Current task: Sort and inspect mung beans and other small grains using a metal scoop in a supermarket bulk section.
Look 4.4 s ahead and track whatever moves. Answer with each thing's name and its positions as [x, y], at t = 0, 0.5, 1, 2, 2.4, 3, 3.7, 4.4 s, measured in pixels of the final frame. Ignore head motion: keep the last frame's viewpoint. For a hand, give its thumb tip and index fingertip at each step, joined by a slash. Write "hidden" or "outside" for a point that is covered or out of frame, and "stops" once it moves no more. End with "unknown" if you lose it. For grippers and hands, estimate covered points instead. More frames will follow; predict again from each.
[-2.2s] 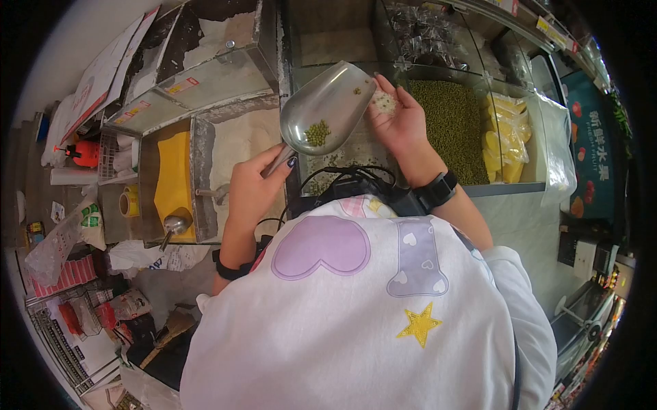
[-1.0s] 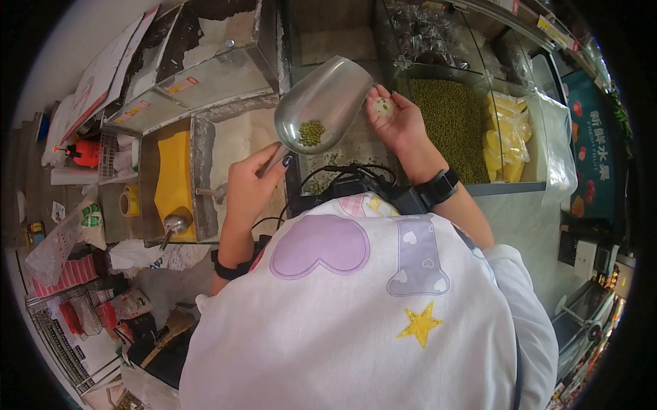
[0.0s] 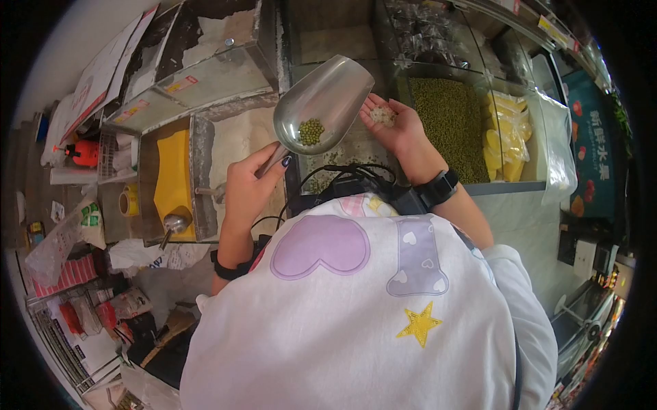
metal scoop: [317, 107] [319, 115] [319, 116] [327, 120] [328, 119] [325, 125] [323, 122] [320, 122]
handful of white grains mixed with mung beans: [383, 116] [382, 105] [383, 101] [387, 100] [386, 100] [383, 102] [383, 104] [381, 107]
small pile of green mung beans: [310, 131] [310, 139] [309, 140] [316, 144] [318, 142] [314, 148] stops
left hand: [284, 162]/[277, 142] [284, 166]/[279, 146] [284, 167]/[281, 147] [289, 171]/[287, 151] [289, 170]/[287, 150] [280, 175]/[280, 156] stops
right hand: [389, 99]/[369, 92] [394, 90]/[371, 79] [395, 84]/[370, 71] [398, 82]/[372, 68] [396, 82]/[370, 69] [395, 85]/[368, 72] [394, 86]/[368, 75] [390, 91]/[366, 81]

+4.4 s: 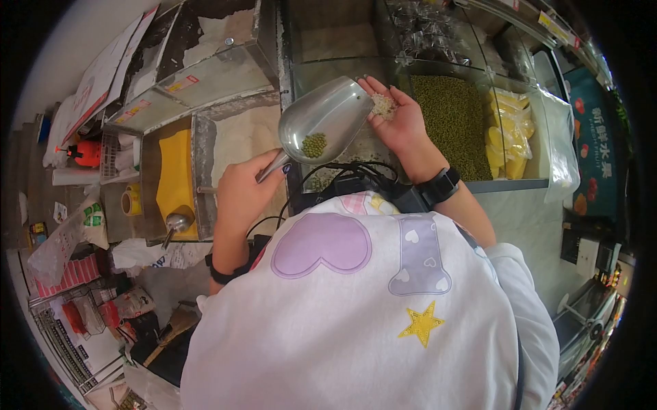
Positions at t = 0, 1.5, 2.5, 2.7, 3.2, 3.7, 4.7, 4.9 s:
metal scoop: [320, 120] [317, 107] [320, 111] [321, 111] [322, 111] [322, 111] [317, 109] [313, 107]
handful of white grains mixed with mung beans: [382, 105] [402, 99] [391, 106] [391, 106] [390, 107] [389, 108] [402, 106] [397, 106]
small pile of green mung beans: [313, 146] [317, 126] [314, 135] [314, 135] [314, 135] [315, 136] [310, 132] [307, 131]
right hand: [391, 88]/[366, 78] [408, 84]/[408, 85] [405, 76]/[375, 62] [407, 76]/[375, 63] [407, 77]/[375, 64] [404, 78]/[370, 67] [407, 81]/[410, 90] [411, 79]/[399, 69]

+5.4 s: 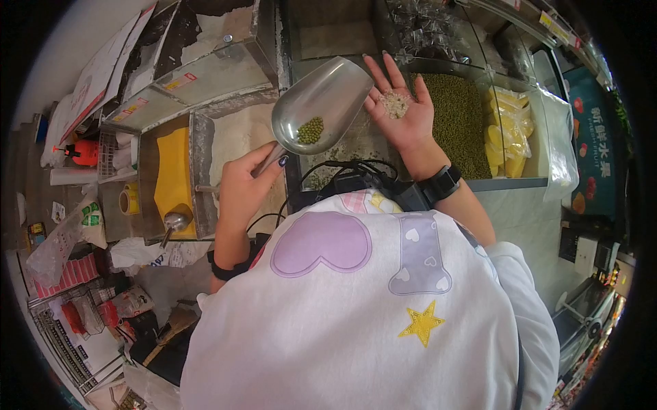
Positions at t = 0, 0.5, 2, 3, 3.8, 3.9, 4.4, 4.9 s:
handful of white grains mixed with mung beans: [394, 105] [381, 113] [397, 104] hidden [393, 106] stops
right hand: [417, 74]/[384, 55] [389, 96]/[374, 92] [415, 75]/[394, 53] [393, 82]/[385, 83] [418, 73]/[382, 53] [419, 73]/[381, 53] [421, 74]/[380, 56] [418, 76]/[377, 62]

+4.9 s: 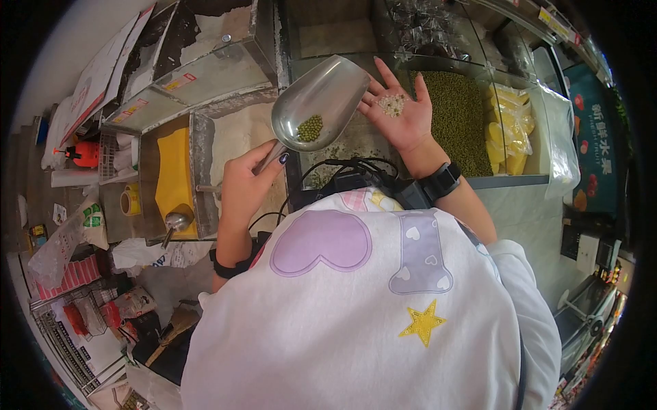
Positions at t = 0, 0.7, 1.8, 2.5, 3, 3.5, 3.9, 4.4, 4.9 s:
handful of white grains mixed with mung beans: [391, 105] [402, 103] [390, 107] [396, 107] [396, 106] [380, 115] [388, 110] [399, 104] [399, 105]
right hand: [417, 73]/[375, 60] [412, 78]/[417, 88] [407, 75]/[373, 64] [411, 77]/[394, 67] [426, 73]/[388, 52] [390, 87]/[363, 85] [408, 79]/[394, 71] [428, 72]/[395, 50] [428, 74]/[392, 53]

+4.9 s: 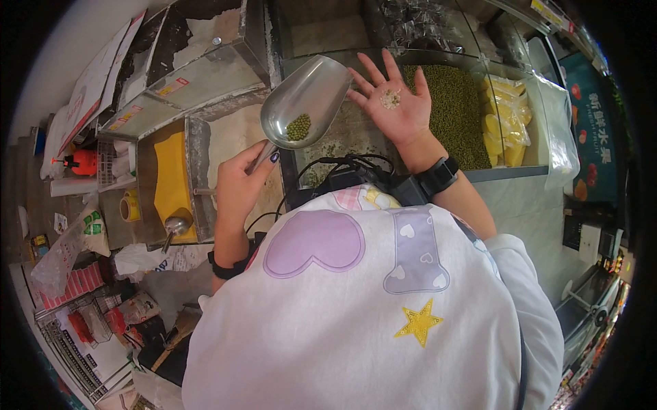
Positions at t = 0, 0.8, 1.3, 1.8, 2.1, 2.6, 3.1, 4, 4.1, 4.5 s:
right hand: [419, 67]/[381, 48] [415, 66]/[394, 50] [421, 65]/[388, 43] [388, 79]/[373, 77] [394, 75]/[385, 77] [418, 67]/[385, 46] [402, 75]/[374, 64] [407, 69]/[391, 57] [412, 69]/[387, 49] [417, 68]/[381, 49]

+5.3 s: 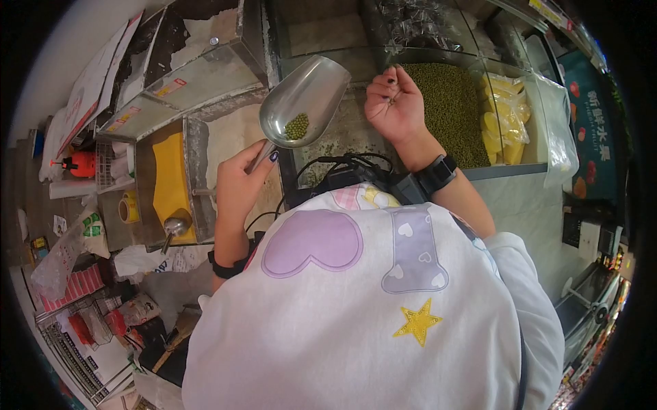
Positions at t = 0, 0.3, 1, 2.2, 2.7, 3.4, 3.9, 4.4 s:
metal scoop: [301, 104] [301, 104] [300, 104] hidden [305, 105] [323, 115] [325, 115] [329, 119]
handful of white grains mixed with mung beans: [391, 100] [390, 98] hidden hidden [380, 91] hidden hidden hidden
small pile of green mung beans: [297, 127] [297, 127] [296, 127] hidden [300, 129] [314, 136] [316, 136] [320, 141]
right hand: [400, 70]/[399, 73] [413, 66]/[384, 46] [385, 84]/[368, 81] [386, 83]/[368, 79] [396, 73]/[370, 64] unknown

